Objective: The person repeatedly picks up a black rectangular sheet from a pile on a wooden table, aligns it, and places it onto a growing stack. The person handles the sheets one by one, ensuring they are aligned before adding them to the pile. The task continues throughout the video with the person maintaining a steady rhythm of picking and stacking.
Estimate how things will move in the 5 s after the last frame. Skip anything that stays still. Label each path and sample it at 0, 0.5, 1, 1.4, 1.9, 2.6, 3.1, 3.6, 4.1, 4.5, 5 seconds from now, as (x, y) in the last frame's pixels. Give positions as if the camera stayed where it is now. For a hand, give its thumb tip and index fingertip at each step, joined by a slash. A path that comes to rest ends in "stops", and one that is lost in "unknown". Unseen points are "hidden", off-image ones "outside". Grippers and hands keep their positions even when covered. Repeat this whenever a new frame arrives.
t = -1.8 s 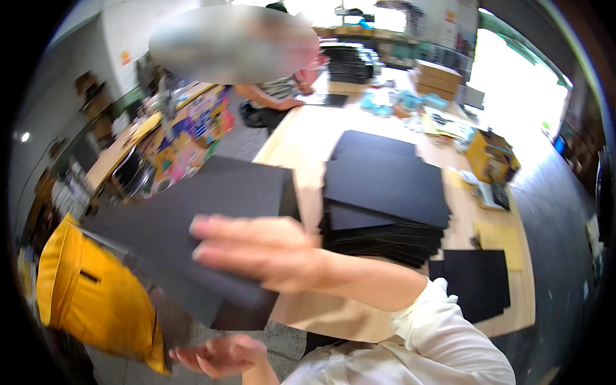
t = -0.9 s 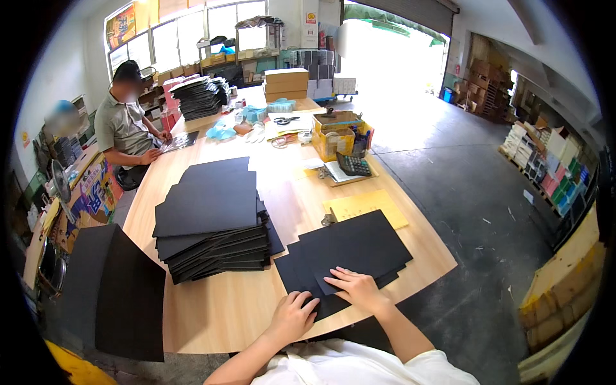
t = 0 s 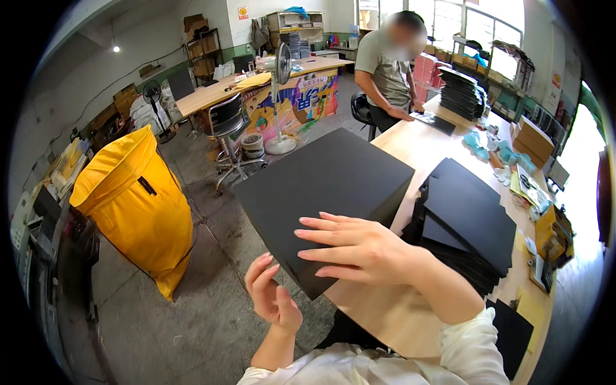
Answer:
black paper sheets: (322, 197) (322, 197) (318, 188) (318, 188) (319, 189) (320, 188) (319, 189) (317, 190) (324, 192) (511, 166) hidden
left hand: (283, 290)/(275, 269) (315, 291)/(281, 252) unknown
right hand: (324, 274)/(312, 256) (308, 254)/(298, 245) (311, 251)/(297, 242) (309, 249)/(298, 240) (309, 253)/(296, 238) (308, 254)/(297, 238) (307, 254)/(297, 238) (306, 249)/(302, 237) (314, 251)/(291, 234) (563, 250)/(561, 256) unknown

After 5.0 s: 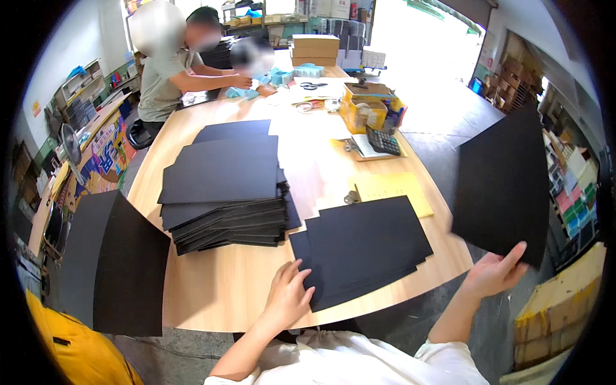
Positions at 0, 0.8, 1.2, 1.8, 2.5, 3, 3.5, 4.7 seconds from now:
black paper sheets: (502, 188) (367, 247) (350, 258) (375, 248) (348, 257) (308, 233) (254, 190) (212, 171)
left hand: (311, 289)/(308, 270) (321, 274)/(310, 257) (318, 276)/(307, 258) (321, 273)/(310, 253) (295, 283)/(280, 260) (245, 262)/(226, 248) (207, 234)/(192, 221) (184, 208)/(165, 184)
right hand: (509, 243)/(505, 241) (412, 236)/(420, 222) (400, 245)/(405, 231) (425, 269)/(437, 246) (391, 274)/(398, 253) (372, 231)/(375, 213) (325, 186)/(327, 165) (269, 156)/(265, 129)

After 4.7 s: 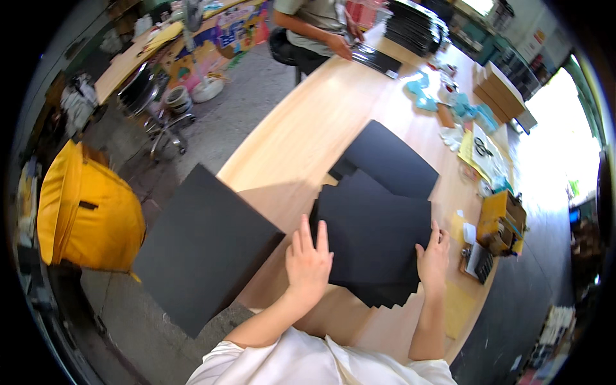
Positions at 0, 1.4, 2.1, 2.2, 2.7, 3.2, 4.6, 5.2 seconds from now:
black paper sheets: (373, 236) (334, 248) stops
black paper sheets: (204, 248) (204, 248) (204, 248) (192, 249) (194, 249) (197, 245) (207, 241) (212, 239)
left hand: (329, 257)/(324, 225) (205, 351)/(178, 314) (213, 348)/(173, 322) (212, 346)/(172, 319) (207, 333)/(164, 308) (217, 333)/(160, 313) (217, 326)/(164, 316) (215, 323)/(163, 317)
right hand: (421, 248)/(437, 222) (206, 329)/(182, 314) (187, 325)/(178, 312) (181, 322)/(177, 311) (169, 314)/(172, 308) (170, 311)/(172, 309) (175, 317)/(173, 312) (174, 315)/(173, 310)

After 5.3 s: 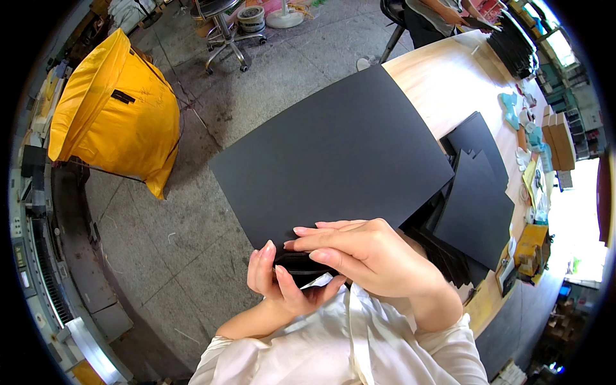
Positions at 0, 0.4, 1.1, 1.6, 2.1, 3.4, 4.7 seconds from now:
black paper sheets: (334, 160) (348, 161) (556, 276) (444, 321) (437, 315) stops
black paper sheets: hidden hidden (360, 171) (360, 171) (360, 171) (331, 155) (328, 153)
left hand: (348, 279)/(282, 262) (275, 342)/(285, 262) (376, 357)/(391, 322) (441, 322)/(449, 303) (392, 327)/(396, 308) (303, 282)/(273, 247) (305, 258)/(282, 239)
right hand: (313, 256)/(299, 244) (306, 253)/(301, 239) (536, 320)/(538, 314) (414, 327)/(425, 319) (422, 305)/(423, 296) (320, 239)/(311, 229) (321, 237)/(312, 229)

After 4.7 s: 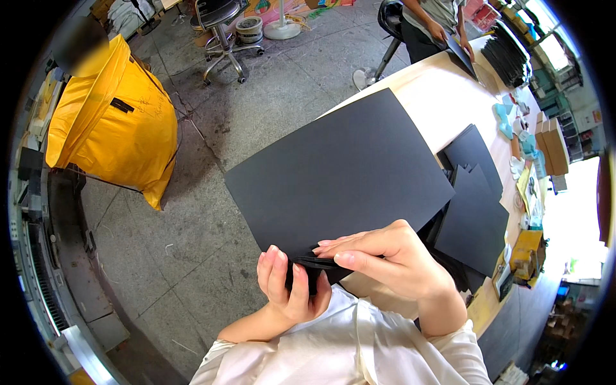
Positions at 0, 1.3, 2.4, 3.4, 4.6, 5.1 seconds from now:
black paper sheets: (339, 175) (341, 174) (344, 174) (492, 325) (421, 326) (421, 326)
left hand: (317, 275)/(299, 260) (314, 275)/(289, 261) (305, 325)/(266, 309) (431, 325)/(444, 321) (276, 324)/(269, 293) (304, 321)/(266, 262)
right hand: (339, 258)/(328, 249) (339, 255)/(331, 251) (336, 259)/(334, 250) (485, 355)/(497, 350) (351, 307)/(346, 292) (323, 293)/(305, 264)

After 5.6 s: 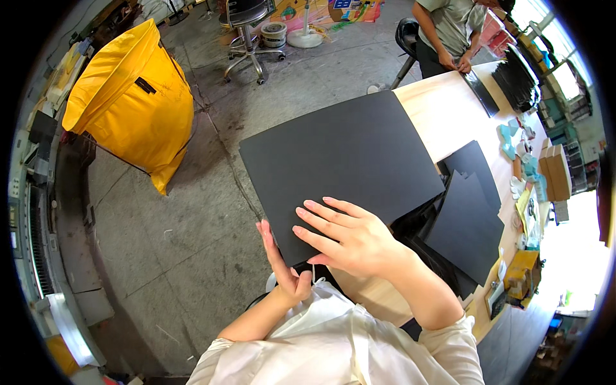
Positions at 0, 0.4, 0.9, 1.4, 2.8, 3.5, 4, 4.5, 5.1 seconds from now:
black paper sheets: (339, 166) (340, 160) (337, 161) (337, 160) (337, 161) (335, 161) (401, 182) (500, 340) (457, 344)
left hand: (307, 273)/(263, 234) (317, 278)/(278, 237) (323, 276)/(280, 239) (325, 277)/(280, 240) (329, 271)/(283, 226) (329, 270)/(282, 229) (304, 297)/(272, 272) (388, 293)/(395, 289) (371, 292)/(374, 283)
right hand: (312, 258)/(301, 229) (312, 239)/(307, 226) (313, 238)/(306, 226) (314, 236)/(307, 227) (321, 229)/(306, 223) (319, 232)/(306, 226) (396, 260)/(394, 232) (468, 362)/(480, 357) (439, 323)/(449, 316)

